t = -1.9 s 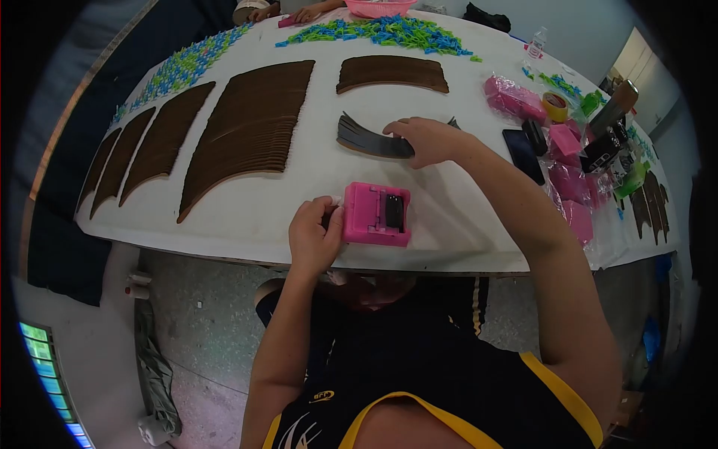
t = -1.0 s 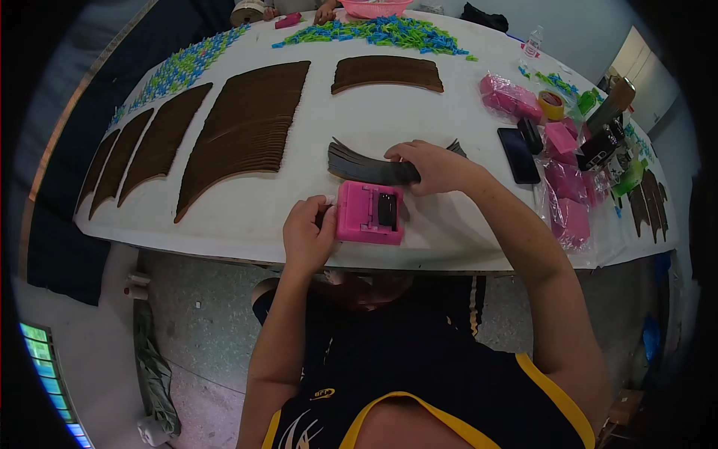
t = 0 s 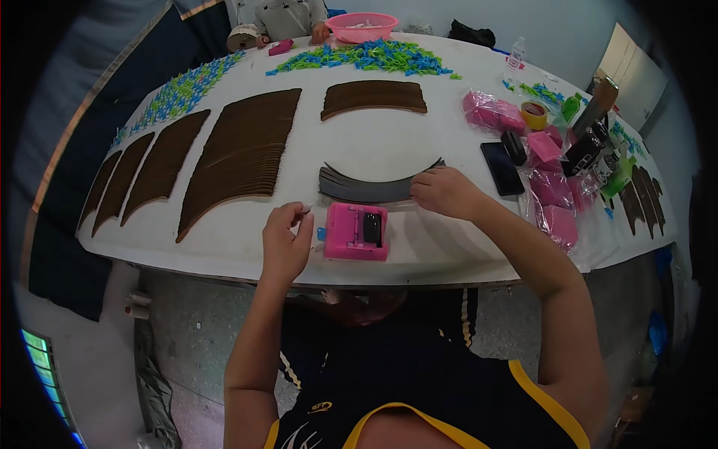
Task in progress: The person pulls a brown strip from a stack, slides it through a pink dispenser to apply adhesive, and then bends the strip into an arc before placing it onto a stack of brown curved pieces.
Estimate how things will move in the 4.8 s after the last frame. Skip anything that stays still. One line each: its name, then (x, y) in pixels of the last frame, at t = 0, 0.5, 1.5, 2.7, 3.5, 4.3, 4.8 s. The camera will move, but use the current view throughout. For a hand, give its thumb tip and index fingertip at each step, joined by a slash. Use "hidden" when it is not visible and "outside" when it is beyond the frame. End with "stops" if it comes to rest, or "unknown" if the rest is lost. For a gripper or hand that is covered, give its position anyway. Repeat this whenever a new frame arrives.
thin brown strip: hidden (315, 176) (320, 148) (303, 211) (311, 217) (404, 225) (421, 223)
left hand: (310, 217)/(306, 207) (365, 194)/(360, 190) (346, 199)/(344, 205) (341, 221)/(346, 221) (348, 228)/(358, 222) stops
right hand: (419, 198)/(421, 194) (403, 189)/(405, 184) (373, 222)/(373, 213) (392, 225)/(380, 218) (401, 228)/(389, 223) (477, 231)/(471, 224) (490, 228)/(486, 223)

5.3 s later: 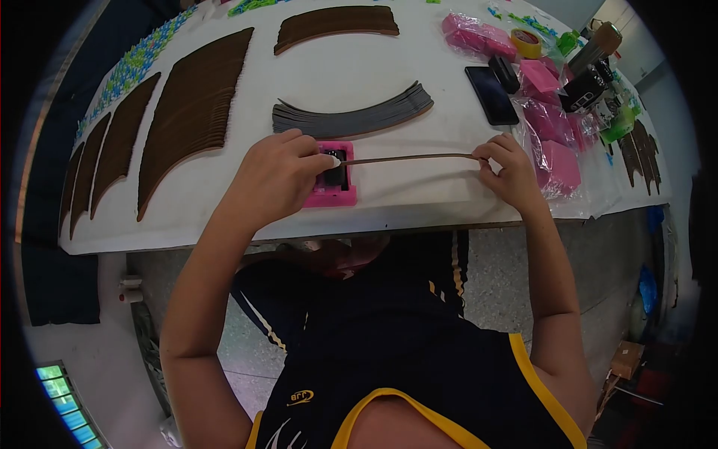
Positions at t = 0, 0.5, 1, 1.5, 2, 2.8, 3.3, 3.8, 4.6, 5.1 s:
thin brown strip: (404, 157) (420, 150) (442, 97) (390, 129) (323, 113) (322, 22) (335, 27) (335, 37) (337, 41) (338, 34)
left hand: (309, 171)/(326, 165) (319, 168)/(335, 161) (351, 159)/(360, 143) (283, 155)/(288, 140) (215, 173)/(217, 157) (212, 81)/(216, 70) (300, 50)/(299, 46) (335, 65)/(336, 65) (331, 64)/(325, 54) (334, 57)/(325, 48)
right hand: (484, 161)/(481, 155) (497, 154)/(494, 148) (548, 72)/(540, 55) (520, 119)/(519, 113) (529, 140)/(500, 115) (446, 50)/(444, 41) (405, 25)/(405, 24) (395, 39)/(397, 38) (381, 71)/(392, 52) (373, 58)/(388, 40)

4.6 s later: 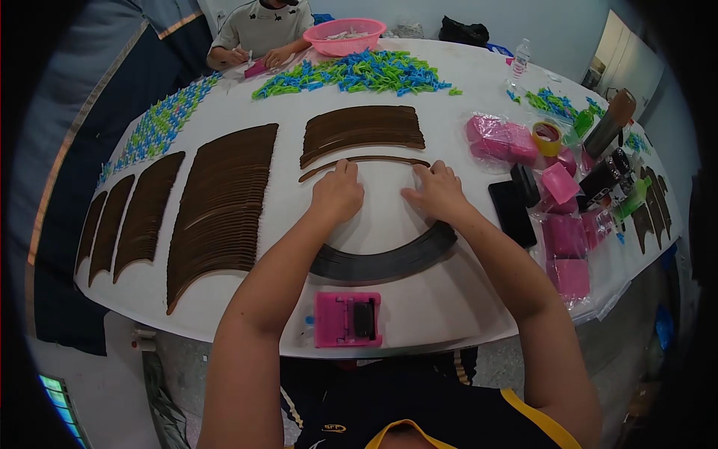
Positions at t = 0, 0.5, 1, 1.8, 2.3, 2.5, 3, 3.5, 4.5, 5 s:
left hand: (357, 186)/(352, 172) (361, 176)/(350, 162) (360, 175)/(350, 161) (348, 189)/(330, 177) (347, 188)/(325, 174) (347, 189)/(326, 175) (347, 189)/(325, 173) (346, 188)/(325, 174) (343, 194)/(323, 177) (328, 250)/(319, 238)
right hand: (406, 194)/(417, 169) (399, 180)/(414, 154) (399, 179)/(413, 153) (399, 179)/(413, 153) (399, 179)/(412, 153) (399, 179)/(413, 153) (399, 180)/(415, 154) (400, 182)/(416, 155) (431, 275)/(432, 268) (434, 264)/(435, 263)

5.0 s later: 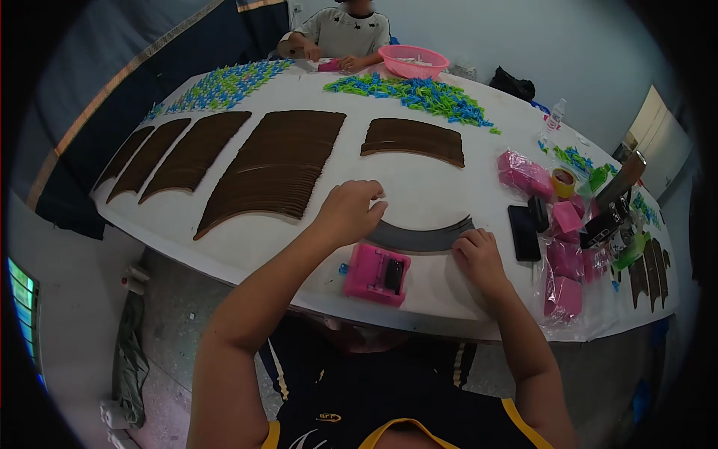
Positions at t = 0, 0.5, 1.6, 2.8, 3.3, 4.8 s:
thin brown strip: hidden (374, 223) (367, 186) (336, 246) (338, 250) (442, 279)
left hand: (383, 206)/(377, 198) (423, 242)/(419, 236) (381, 247)/(376, 253) (371, 268)/(378, 267) (374, 271)/(380, 268) (378, 269)/(391, 268)
right hand: (457, 250)/(459, 248) (441, 240)/(445, 237) (397, 269)/(395, 257) (419, 277)/(407, 273) (420, 279)/(409, 272) (505, 294)/(501, 289)

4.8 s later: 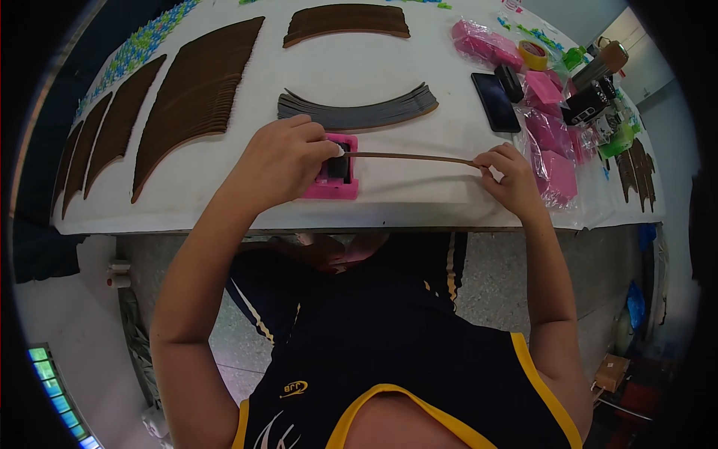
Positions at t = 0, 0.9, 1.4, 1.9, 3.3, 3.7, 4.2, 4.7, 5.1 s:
thin brown strip: (402, 156) (447, 126) (452, 107) (412, 126) (341, 30) (346, 43) (348, 40) (347, 32) (347, 32)
left hand: (315, 157)/(330, 152) (346, 151)/(356, 145) (362, 144)/(364, 134) (294, 136)/(299, 124) (330, 47)/(336, 44) (345, 71)/(338, 62) (350, 65)/(336, 52) (350, 57)/(336, 46) (351, 57)/(336, 44)
right hand: (486, 170)/(481, 163) (544, 125)/(537, 113) (551, 85)/(544, 75) (533, 140)/(526, 138) (406, 30)/(408, 28) (406, 58)/(411, 51) (388, 74)/(401, 56) (383, 58)/(400, 45) (384, 58)/(398, 45)

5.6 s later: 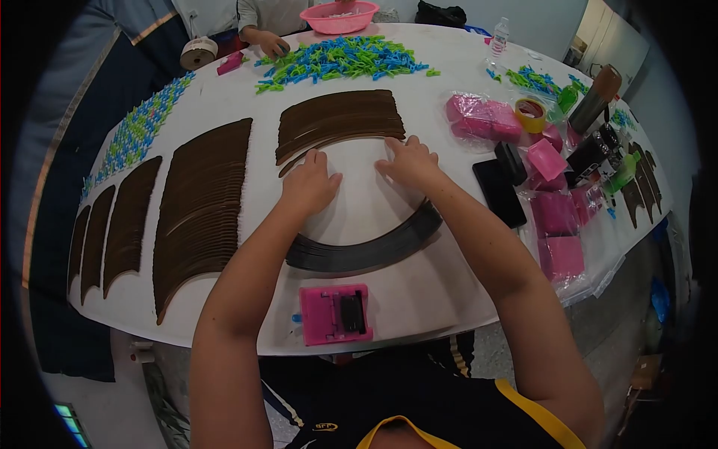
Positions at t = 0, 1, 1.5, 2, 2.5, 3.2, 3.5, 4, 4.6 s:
left hand: (337, 177)/(320, 162) (332, 183)/(312, 166) (325, 187)/(301, 170) (326, 189)/(300, 170) (301, 203)/(294, 198) (300, 288)/(296, 285) (324, 295)/(317, 298) (299, 296)/(296, 289) (314, 299)/(313, 297)
right hand: (381, 166)/(391, 143) (381, 165)/(394, 141) (381, 165)/(393, 139) (378, 166)/(393, 138) (409, 260)/(407, 248) (416, 251)/(417, 250) (417, 251)/(416, 246) (421, 246)/(420, 244) (380, 298)/(382, 290)

